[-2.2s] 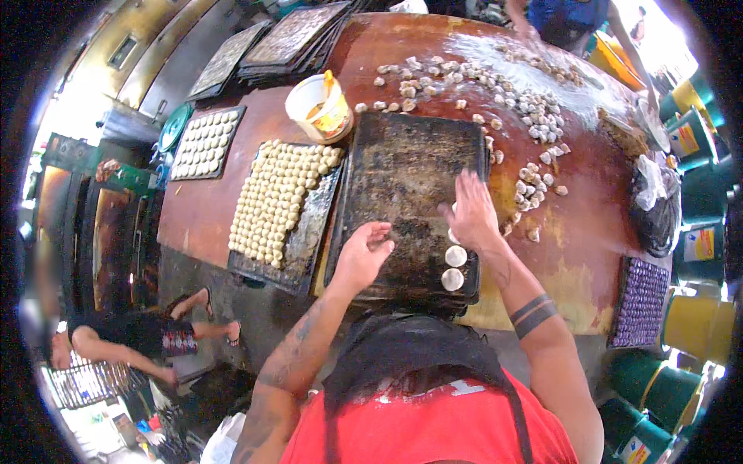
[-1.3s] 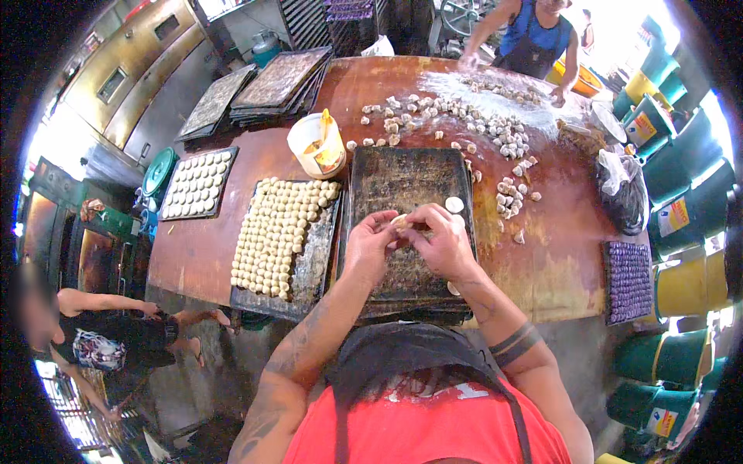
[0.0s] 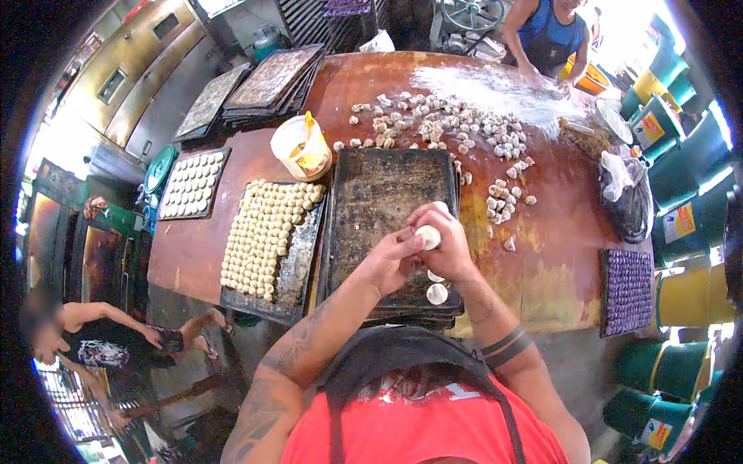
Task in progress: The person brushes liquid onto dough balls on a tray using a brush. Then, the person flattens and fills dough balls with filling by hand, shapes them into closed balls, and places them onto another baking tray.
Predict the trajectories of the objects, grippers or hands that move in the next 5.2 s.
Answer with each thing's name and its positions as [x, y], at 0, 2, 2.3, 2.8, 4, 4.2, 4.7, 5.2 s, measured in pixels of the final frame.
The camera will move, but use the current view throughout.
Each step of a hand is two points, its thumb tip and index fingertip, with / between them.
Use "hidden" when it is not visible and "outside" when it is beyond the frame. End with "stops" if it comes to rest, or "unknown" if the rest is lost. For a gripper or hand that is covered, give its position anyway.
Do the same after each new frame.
pale dough ball: [427, 238] [438, 190] stops
pale dough ball: hidden [368, 237] [382, 233] [397, 238] [435, 180] [440, 173] stops
pale dough ball: hidden hidden hidden hidden hidden hidden [290, 232] [355, 228]
left hand: [423, 237]/[431, 227] [353, 246]/[356, 230] [359, 243]/[364, 230] [388, 236]/[393, 225] [375, 276]/[374, 265] [357, 268]/[357, 260] [295, 240]/[296, 233] [361, 232]/[361, 223]
right hand: [412, 239]/[420, 230] [360, 256]/[366, 237] [368, 242]/[372, 234] [387, 248]/[387, 227] [430, 187]/[432, 162] [474, 183]/[469, 171] [485, 233]/[483, 244] [371, 239]/[363, 222]

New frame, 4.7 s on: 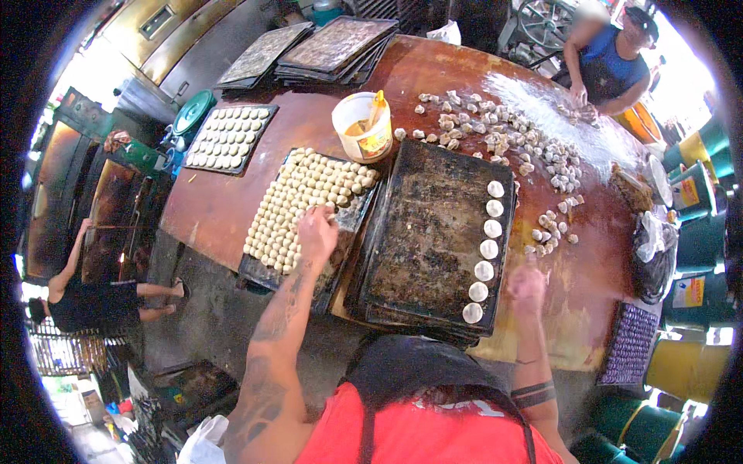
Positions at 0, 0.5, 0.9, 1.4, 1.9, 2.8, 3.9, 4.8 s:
pale dough ball: [329, 213] [414, 233] [463, 234] [449, 245] [455, 247] [449, 306] stops
pale dough ball: hidden hidden hidden hidden hidden [332, 208] [468, 239] [465, 258]
left hand: [331, 222]/[333, 215] [415, 237]/[415, 226] [451, 240]/[453, 227] [445, 240]/[446, 230] [453, 256]/[453, 236] [333, 217]/[336, 211] [452, 241]/[457, 228] [458, 258]/[459, 249]
right hand: [526, 260]/[521, 270] [427, 248]/[424, 229] [457, 239]/[457, 229] [445, 255]/[450, 235] [456, 259]/[465, 242] [535, 279]/[541, 262] [459, 245]/[461, 239] [443, 263]/[457, 247]

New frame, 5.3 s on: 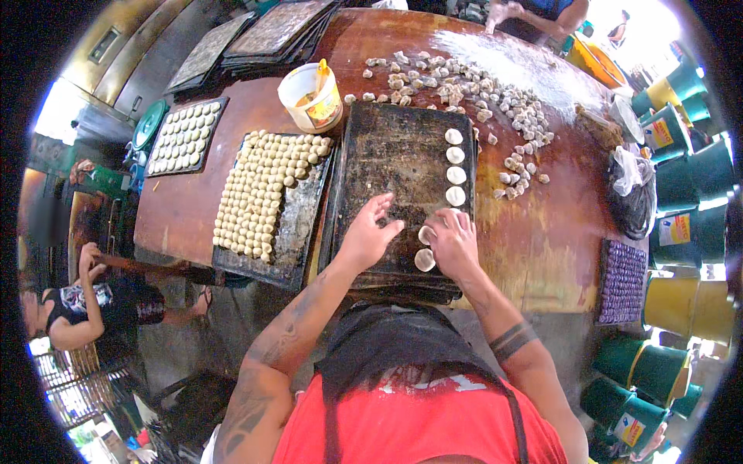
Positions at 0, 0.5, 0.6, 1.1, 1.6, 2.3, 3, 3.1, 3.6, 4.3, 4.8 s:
pale dough ball: hidden hidden hidden [323, 178] [385, 201] [387, 184] [435, 200] [432, 213] [426, 214] stops
pale dough ball: hidden hidden hidden hidden hidden hidden hidden hidden hidden [307, 168] [376, 194]
left hand: [400, 223]/[387, 196] [346, 220]/[341, 219] [322, 209]/[316, 205] [324, 180]/[322, 171] [384, 197]/[384, 181] [396, 184]/[397, 167] [411, 213]/[414, 184] [399, 216]/[397, 183] [361, 235]/[362, 225] [307, 171]/[307, 165] [374, 198]/[374, 184]
right hand: [430, 240]/[434, 222] [497, 202]/[498, 192] [500, 211]/[500, 202] [441, 222]/[442, 216] [394, 206]/[394, 182] [402, 198]/[399, 177] [432, 196]/[435, 188] [434, 203]/[436, 196] [474, 179]/[473, 173] [449, 226]/[449, 225] [379, 208]/[380, 190]

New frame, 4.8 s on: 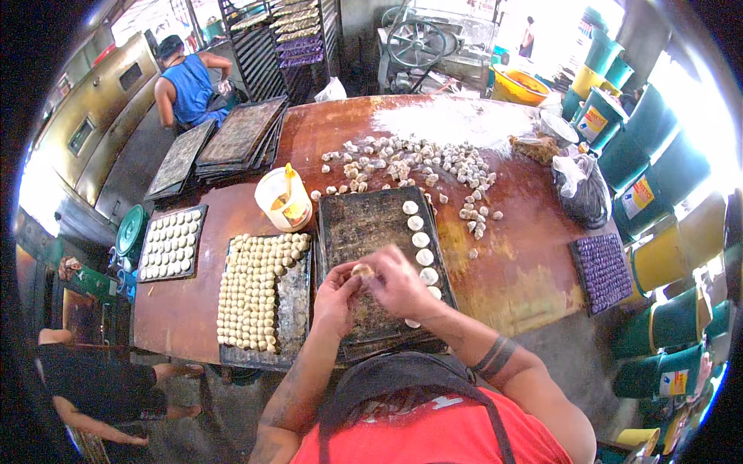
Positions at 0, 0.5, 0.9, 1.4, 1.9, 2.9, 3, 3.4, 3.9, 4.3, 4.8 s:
pale dough ball: [361, 271] [396, 248] [407, 264] [404, 257] stops
pale dough ball: hidden hidden hidden hidden hidden [372, 264] [383, 264] [398, 246] [408, 269] [397, 265] [393, 253]
left hand: [361, 275]/[358, 263] [388, 258]/[383, 249] [403, 258]/[401, 250] [404, 268]/[394, 252] [355, 294]/[351, 289] [373, 269]/[373, 260] [374, 269]/[374, 258] [386, 257]/[386, 252] [411, 264]/[412, 256] [393, 279]/[387, 258] [347, 300]/[348, 286]
right hand: [367, 281]/[364, 266] [400, 250]/[400, 239] [395, 273]/[396, 254] [407, 256]/[406, 249] [406, 274]/[405, 252] [376, 275]/[372, 264] [379, 275]/[377, 259] [397, 252]/[396, 240] [396, 276]/[396, 257] [400, 269]/[401, 258] [401, 254]/[400, 241]

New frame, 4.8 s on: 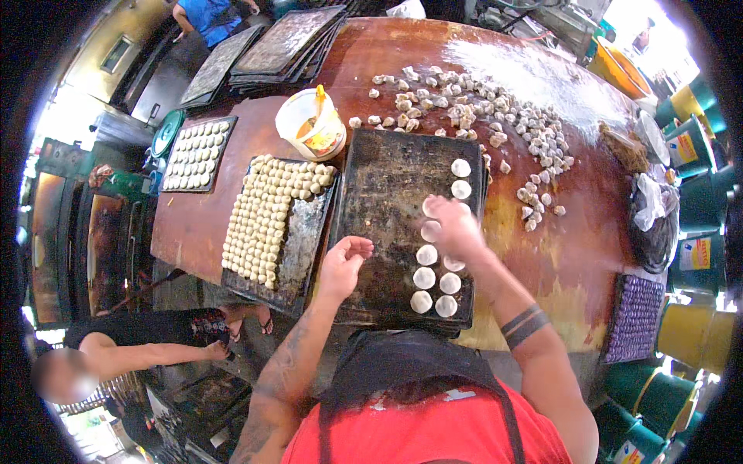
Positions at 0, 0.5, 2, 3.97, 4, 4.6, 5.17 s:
pale dough ball: hidden [304, 190] [392, 221] [438, 185] stops
pale dough ball: hidden hidden hidden [379, 214] [382, 214] [412, 222] [417, 250]
floured brown filling lump: hidden [559, 214] [404, 223] hidden hidden hidden hidden
left hand: [360, 254]/[366, 239] [308, 196]/[307, 189] [396, 222]/[401, 210] [380, 213]/[377, 203] [382, 215]/[380, 204] [400, 225]/[402, 213] [419, 237]/[425, 226]
right hand: [437, 219]/[441, 201] [554, 217]/[552, 216] [412, 240]/[409, 210] [394, 221]/[398, 210] [393, 221]/[396, 212] [410, 223]/[409, 215] [396, 255]/[402, 236]

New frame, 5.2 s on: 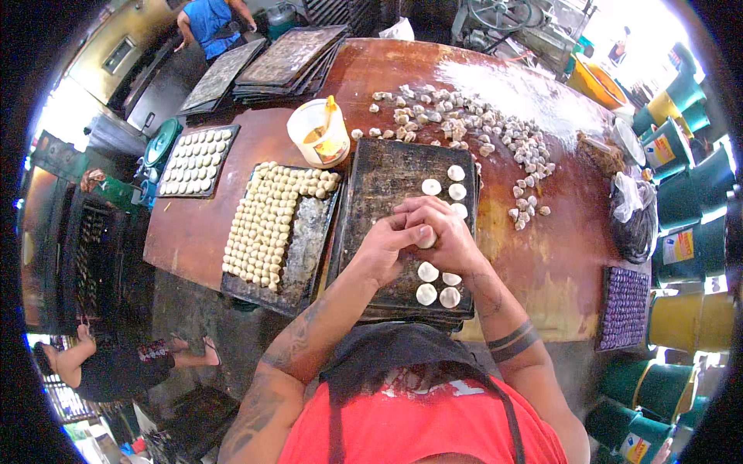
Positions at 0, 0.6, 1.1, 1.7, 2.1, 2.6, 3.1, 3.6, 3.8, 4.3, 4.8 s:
pale dough ball: [426, 237] [437, 169] stops
pale dough ball: hidden hidden hidden [349, 205] [389, 229] [418, 214] [410, 240] [412, 259] [410, 289] stops
left hand: [425, 227]/[428, 220] [414, 222]/[401, 193] [351, 220]/[351, 215] [339, 204]/[336, 196] [390, 230]/[392, 219] [402, 224]/[395, 205] [407, 249]/[412, 232] [400, 267]/[399, 251] [385, 263]/[378, 243] [347, 258]/[347, 249] [296, 217]/[292, 214]
right hand: [405, 246]/[412, 226] [436, 175]/[439, 165] [496, 169]/[496, 164] [457, 231]/[459, 226] [397, 238]/[395, 222] [415, 217]/[417, 205] [388, 259]/[389, 235] [410, 265]/[413, 258] [416, 293]/[411, 275] [505, 218]/[504, 207] [510, 263]/[504, 269]

